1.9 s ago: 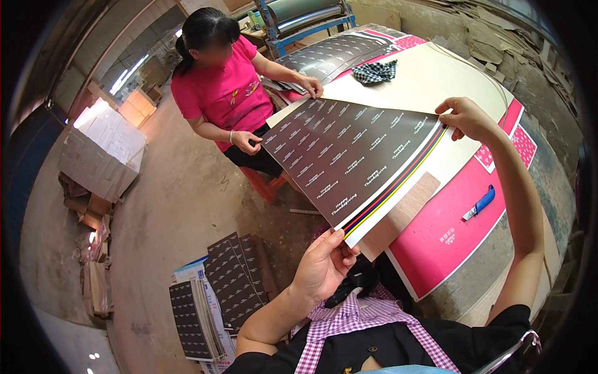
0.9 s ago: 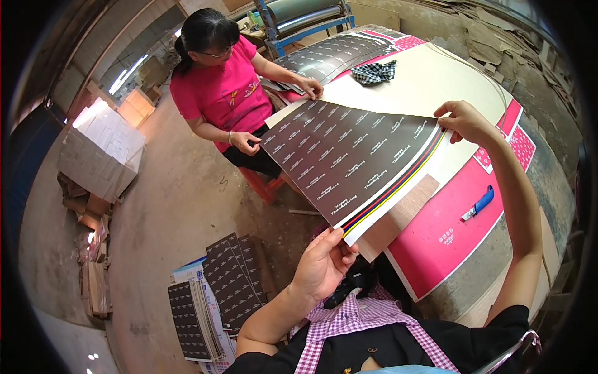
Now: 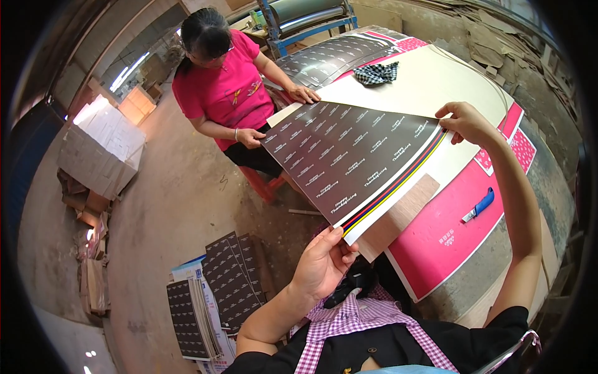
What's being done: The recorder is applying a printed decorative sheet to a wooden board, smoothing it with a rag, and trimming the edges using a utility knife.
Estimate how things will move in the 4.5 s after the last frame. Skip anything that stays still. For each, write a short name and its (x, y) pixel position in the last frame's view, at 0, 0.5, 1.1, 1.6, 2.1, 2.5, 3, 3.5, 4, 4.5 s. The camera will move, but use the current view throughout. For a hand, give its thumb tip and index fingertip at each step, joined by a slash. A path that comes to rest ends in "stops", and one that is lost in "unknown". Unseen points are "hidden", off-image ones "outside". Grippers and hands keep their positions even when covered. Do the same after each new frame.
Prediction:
dark printed decorative sheet: (348, 156) (347, 156) (347, 158) (346, 156) (345, 154) (341, 149) (336, 141) (333, 144) (333, 144) (331, 150)

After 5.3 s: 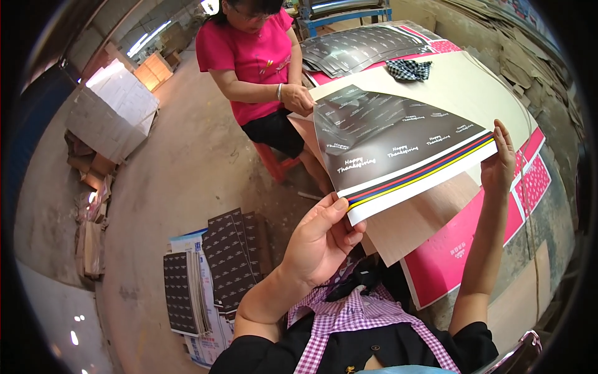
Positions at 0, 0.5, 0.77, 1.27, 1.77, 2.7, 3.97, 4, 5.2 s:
dark printed decorative sheet: (385, 140) (382, 139) (377, 144) (374, 146) (371, 146) (373, 145) (387, 149) (387, 148) (382, 147)
left hand: (341, 199)/(357, 189) (351, 190)/(367, 181) (349, 195)/(366, 183) (343, 199)/(358, 186) (341, 201)/(358, 189) (342, 200)/(359, 189) (351, 204)/(367, 194) (351, 204)/(368, 195) (356, 207)/(372, 191)
right hand: (499, 132)/(496, 119) (497, 135)/(492, 121) (497, 139)/(493, 124) (490, 142)/(487, 128) (489, 143)/(487, 129) (489, 142)/(487, 129) (488, 144)/(487, 132) stops

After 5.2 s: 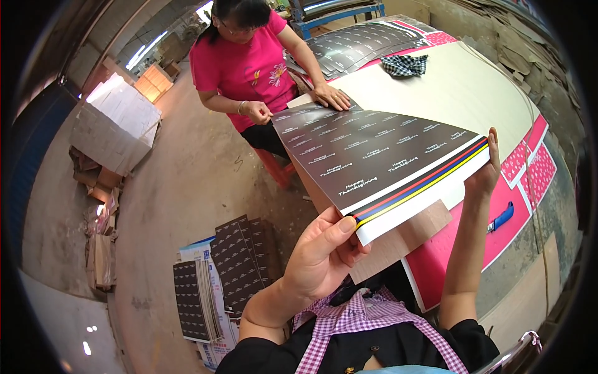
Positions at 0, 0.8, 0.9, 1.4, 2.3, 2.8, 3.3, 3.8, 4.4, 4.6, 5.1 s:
dark printed decorative sheet: (374, 151) (370, 156) (371, 156) (366, 158) (365, 161) (365, 153) (366, 156) (364, 159) (360, 160) (361, 159) (354, 160)
left hand: (344, 218)/(362, 200) (341, 217)/(360, 202) (341, 216)/(361, 201) (335, 218)/(355, 203) (332, 220)/(352, 204) (332, 219)/(350, 203) (336, 227)/(354, 214) (336, 231)/(354, 216) (334, 230)/(351, 215) (334, 228)/(350, 215) (330, 225)/(345, 214)
right hand: (492, 140)/(490, 127) (490, 142)/(488, 129) (489, 142)/(487, 130) (487, 145)/(484, 132) (486, 148)/(483, 135) (483, 148)/(480, 136) (485, 148)/(481, 137) (482, 150)/(478, 139) (479, 151)/(475, 140) (479, 151)/(475, 140) (473, 151)/(469, 140)

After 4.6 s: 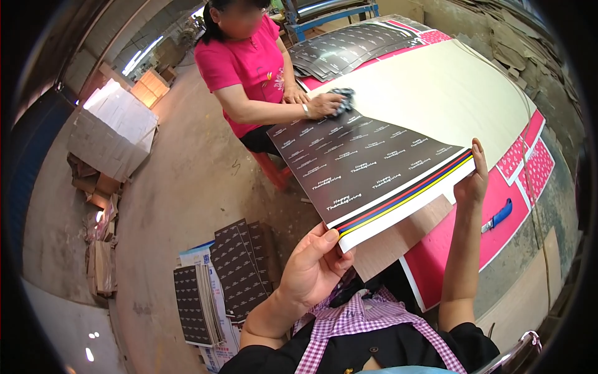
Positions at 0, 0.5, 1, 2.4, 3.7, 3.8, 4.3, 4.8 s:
dark printed decorative sheet: (356, 161) (349, 162) (350, 164) (358, 167) (365, 181) (363, 179) (362, 187) (355, 192)
left hand: (330, 230)/(346, 217) (326, 228)/(341, 216) (325, 231)/(340, 219) (338, 258)/(348, 253) (349, 279)/(351, 281) (351, 282)/(355, 280) (348, 282)/(353, 284) (351, 283)/(350, 286)
right hand: (475, 149)/(471, 138) (469, 149)/(465, 138) (468, 153)/(464, 143) (456, 188)/(453, 187) (449, 208)/(450, 204) (448, 210)/(448, 206) (446, 210)/(448, 209) (448, 210)/(450, 212)

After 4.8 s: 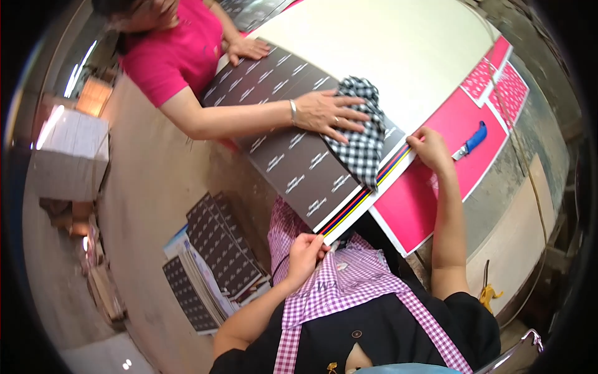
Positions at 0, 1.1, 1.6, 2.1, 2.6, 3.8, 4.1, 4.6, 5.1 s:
dark printed decorative sheet: (299, 136) (299, 125) (296, 127) (294, 124) (298, 124) (285, 111) (286, 110) (288, 116) (288, 114)
left hand: (319, 236)/(320, 239) (314, 236)/(319, 233) (312, 235)/(318, 232) (307, 238)/(307, 234) (347, 141)/(329, 112) unknown
right hand: (412, 138)/(416, 140) (384, 131)/(386, 110) (345, 133)/(351, 114) (365, 130)/(370, 117) (418, 146)/(423, 149) (362, 145)/(358, 139) (357, 151)/(354, 146) (342, 158)/(342, 155) (331, 163)/(336, 161)

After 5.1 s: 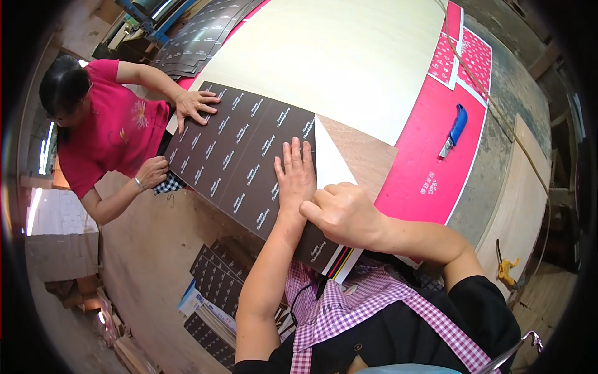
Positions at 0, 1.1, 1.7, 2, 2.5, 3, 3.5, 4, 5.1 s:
dark printed decorative sheet: (259, 168) (251, 166) (248, 165) (248, 165) (243, 162) (244, 165) (250, 165) (256, 159) (252, 163)
thin wooden board: (360, 157) (360, 157) (360, 157) (360, 157) (360, 157) (360, 157) (360, 157) (360, 157) (336, 195)
left hand: (308, 170)/(304, 143) (302, 172)/(301, 146) (318, 175)/(308, 148) (322, 178)/(309, 150) (321, 181)/(309, 155) (273, 175)/(278, 179) (220, 233)/(221, 228) (305, 181)/(301, 191) (288, 197)/(293, 203)
right hand: (319, 213)/(323, 212) (302, 227)/(305, 223) (291, 232)/(295, 229) (286, 233)/(289, 231) (280, 240)/(282, 237) (282, 243)/(284, 239) (284, 249)/(280, 242) (284, 256)/(282, 246) (314, 140)/(308, 129)

